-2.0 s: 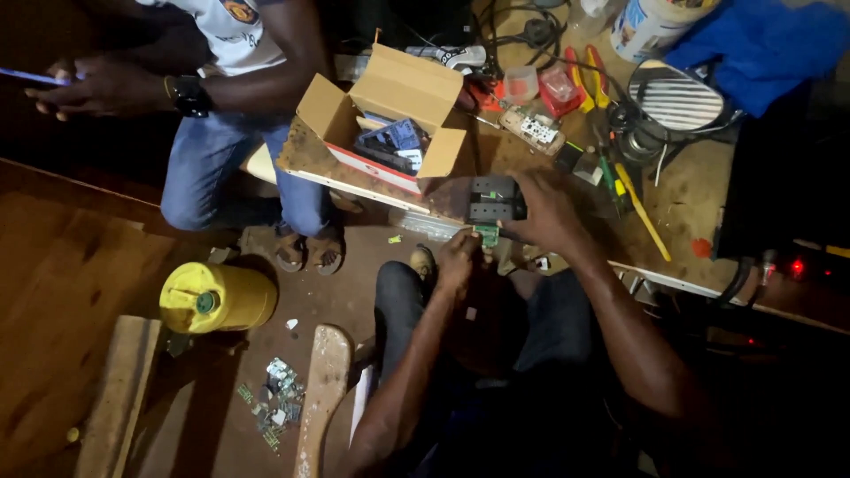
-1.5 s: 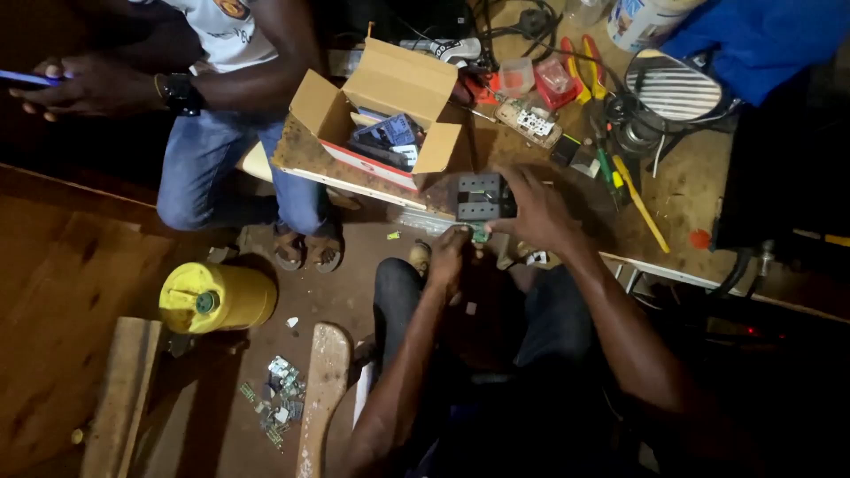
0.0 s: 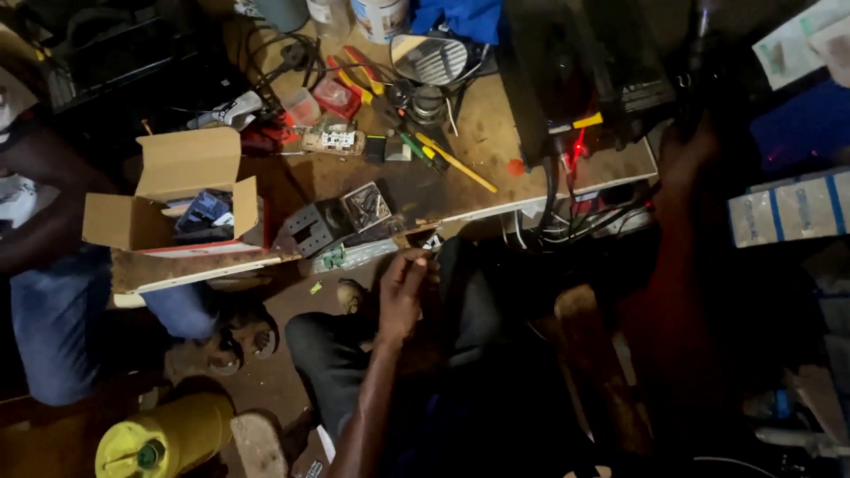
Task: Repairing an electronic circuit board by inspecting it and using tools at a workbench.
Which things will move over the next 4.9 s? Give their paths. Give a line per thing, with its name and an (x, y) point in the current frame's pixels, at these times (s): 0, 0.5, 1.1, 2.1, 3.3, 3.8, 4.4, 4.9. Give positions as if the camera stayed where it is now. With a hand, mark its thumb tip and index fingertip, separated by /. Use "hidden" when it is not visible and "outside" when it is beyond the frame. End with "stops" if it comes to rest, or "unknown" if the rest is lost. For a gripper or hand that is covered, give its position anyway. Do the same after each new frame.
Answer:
corded hot air gun: (692, 86) (502, 221) (352, 309) (352, 317) (361, 281) (354, 277) stops
black tweezers: hidden hidden hidden (437, 291) (359, 256) (361, 247) stops
left hand: (422, 260)/(431, 256) (482, 258)/(480, 232) (366, 314)/(348, 289) (360, 334)/(351, 295) (359, 297)/(363, 291) (354, 290)/(356, 285) stops
right hand: (682, 120)/(710, 80) (492, 244)/(518, 225) (607, 151)/(610, 139) (438, 303)/(441, 282) (369, 263)/(363, 248) (368, 253)/(360, 240) stops

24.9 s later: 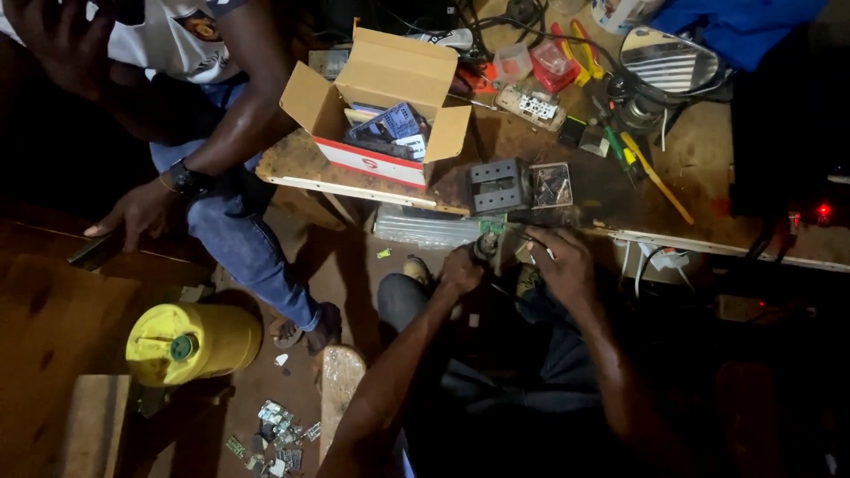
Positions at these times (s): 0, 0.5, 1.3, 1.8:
right hand: (532, 238)/(526, 224) (533, 236)/(528, 221) (545, 225)/(539, 214) (547, 236)/(542, 227)

